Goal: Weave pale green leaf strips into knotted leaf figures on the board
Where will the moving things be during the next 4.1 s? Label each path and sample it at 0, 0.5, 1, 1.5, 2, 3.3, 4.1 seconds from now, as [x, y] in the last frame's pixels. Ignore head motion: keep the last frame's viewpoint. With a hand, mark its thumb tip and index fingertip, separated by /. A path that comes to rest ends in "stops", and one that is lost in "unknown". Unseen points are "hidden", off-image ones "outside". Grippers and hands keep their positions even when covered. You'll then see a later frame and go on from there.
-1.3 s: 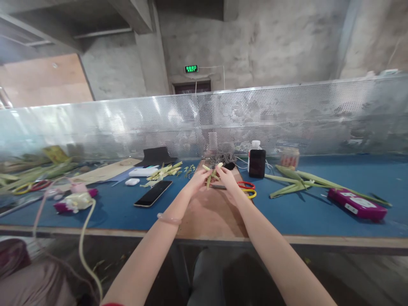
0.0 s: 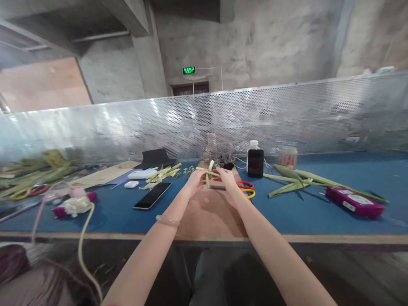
pale green woven leaf knot: [209, 173] [208, 172] [212, 173] [211, 176] [213, 180] [210, 175] [210, 177]
left hand: [208, 168]/[211, 172] [207, 168]/[210, 173] [212, 172]/[216, 174] [212, 175]/[214, 177] [214, 179]/[216, 178] [211, 174]/[210, 174] [209, 174]/[208, 176]
right hand: [215, 167]/[212, 168] [212, 168]/[208, 172] [214, 169]/[210, 170] [212, 177]/[208, 176] [212, 178]/[209, 179] [210, 177]/[209, 178] [209, 180]/[210, 176]

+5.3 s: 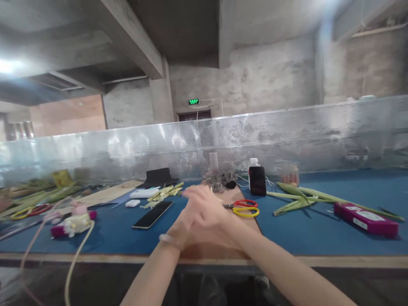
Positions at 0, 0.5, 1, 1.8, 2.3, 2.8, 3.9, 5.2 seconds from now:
pale green woven leaf knot: [211, 190] [211, 198] [204, 196] [209, 195] [206, 193] [209, 191] [211, 192] [214, 190]
left hand: [211, 192]/[211, 191] [211, 192]/[211, 191] [202, 190]/[203, 189] [207, 193]/[204, 194] [203, 190]/[204, 191] [208, 192]/[208, 194] [214, 198]/[212, 201] [214, 195]/[217, 200]
right hand: [190, 212]/[184, 196] [180, 240]/[168, 225] [203, 196]/[201, 191] [210, 200]/[210, 195] [208, 199]/[208, 195] [210, 200]/[210, 195] [212, 186]/[211, 186] [217, 182]/[215, 181]

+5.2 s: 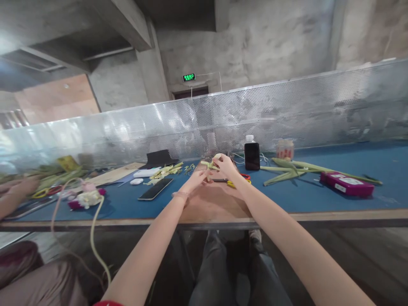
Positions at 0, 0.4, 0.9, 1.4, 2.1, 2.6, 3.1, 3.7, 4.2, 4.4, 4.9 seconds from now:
pale green woven leaf knot: [210, 166] [205, 170] [203, 169] [203, 170] [202, 172] [201, 172] [208, 169] [219, 178] [216, 181] stops
left hand: [209, 170]/[213, 174] [203, 167]/[203, 168] [202, 168]/[202, 166] [203, 168]/[202, 168] [201, 167]/[204, 168] [201, 168]/[202, 169] [204, 166]/[205, 171] [221, 172]/[220, 176] [212, 182]/[213, 180] [211, 183]/[213, 187] [211, 178]/[210, 186]
right hand: [212, 158]/[211, 158] [203, 170]/[204, 172] [204, 176]/[205, 171] [206, 177]/[206, 172] [205, 179]/[206, 174] [203, 182]/[204, 176] [212, 181]/[212, 177] [225, 180]/[222, 176] [224, 181]/[220, 182] [226, 180]/[222, 185] [222, 180]/[225, 186]

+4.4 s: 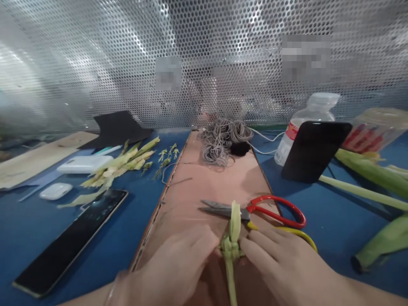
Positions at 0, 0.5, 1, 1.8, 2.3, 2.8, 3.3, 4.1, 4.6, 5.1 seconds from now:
pale green woven leaf knot: [230, 247] [229, 252] [232, 259] [239, 232] [227, 236] [234, 253] [236, 252] [233, 249] [238, 259] [233, 253]
left hand: [211, 252]/[215, 260] [213, 244]/[210, 263] [214, 251]/[224, 253] [214, 234]/[218, 225] [214, 241]/[215, 259] [208, 252]/[212, 266] [210, 259]/[208, 274] [229, 253]/[230, 259] [246, 282]/[241, 281] [243, 271]/[237, 271]
right hand: [256, 254]/[242, 260] [248, 262]/[252, 274] [253, 271]/[250, 275] [260, 254]/[241, 245] [275, 269]/[256, 264] [266, 260]/[251, 267] [266, 249]/[268, 271] [230, 282]/[224, 299] [216, 300]/outside [226, 300]/outside

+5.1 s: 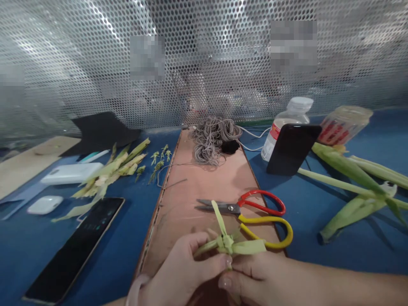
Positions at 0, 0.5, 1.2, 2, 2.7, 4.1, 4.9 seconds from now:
pale green woven leaf knot: [226, 244] [228, 247] [219, 238] [216, 233] [216, 235] [223, 240] [227, 247]
left hand: [234, 258]/[229, 257] [231, 255]/[226, 256] [221, 250]/[208, 272] [219, 241]/[214, 266] [220, 242]/[213, 262] [209, 246]/[222, 257] [230, 285]/[231, 261]
right hand: [222, 280]/outside [227, 297]/[219, 305] [224, 273]/[246, 305] [225, 257]/[252, 296] [233, 282]/outside [228, 260]/[217, 235] [234, 261]/[225, 263]

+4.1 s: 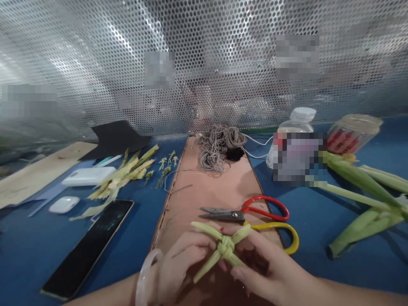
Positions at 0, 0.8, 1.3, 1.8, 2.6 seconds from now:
pale green woven leaf knot: [226, 247] [230, 255] [227, 257] [229, 266] [222, 296]
left hand: [213, 252]/[225, 265] [232, 294]/[234, 269] outside/[210, 280] unknown
right hand: [231, 267]/[220, 242] [237, 268]/[228, 270] [235, 253]/[226, 254] [243, 260]/[231, 260] [235, 291]/[244, 303]

